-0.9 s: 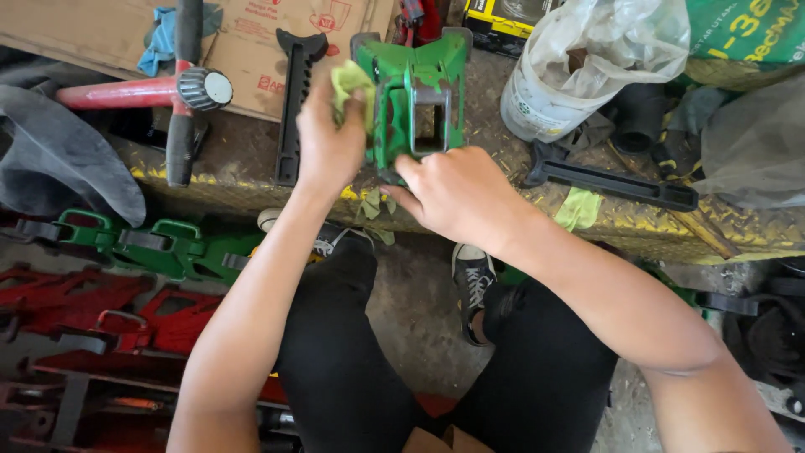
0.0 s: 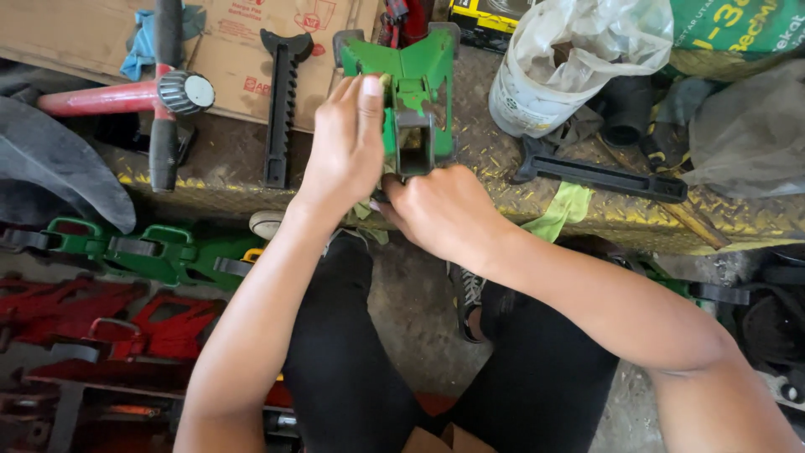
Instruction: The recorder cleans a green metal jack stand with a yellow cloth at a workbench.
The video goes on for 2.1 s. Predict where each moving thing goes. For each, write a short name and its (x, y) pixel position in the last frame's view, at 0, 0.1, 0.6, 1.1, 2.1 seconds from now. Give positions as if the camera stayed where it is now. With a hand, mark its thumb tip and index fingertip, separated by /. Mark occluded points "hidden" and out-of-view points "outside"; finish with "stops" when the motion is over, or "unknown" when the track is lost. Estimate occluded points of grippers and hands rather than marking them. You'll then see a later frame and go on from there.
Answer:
yellow cloth: (382, 83) (374, 91) (379, 93) (383, 100) (370, 107)
left hand: (376, 83)/(384, 76) (364, 86)/(376, 73) (371, 94)/(372, 87) (382, 111)/(377, 100) (368, 108)/(370, 95)
right hand: (381, 212)/(404, 201) (382, 213)/(405, 201) (380, 215)/(404, 201) (382, 212)/(408, 203) (387, 188)/(395, 172)

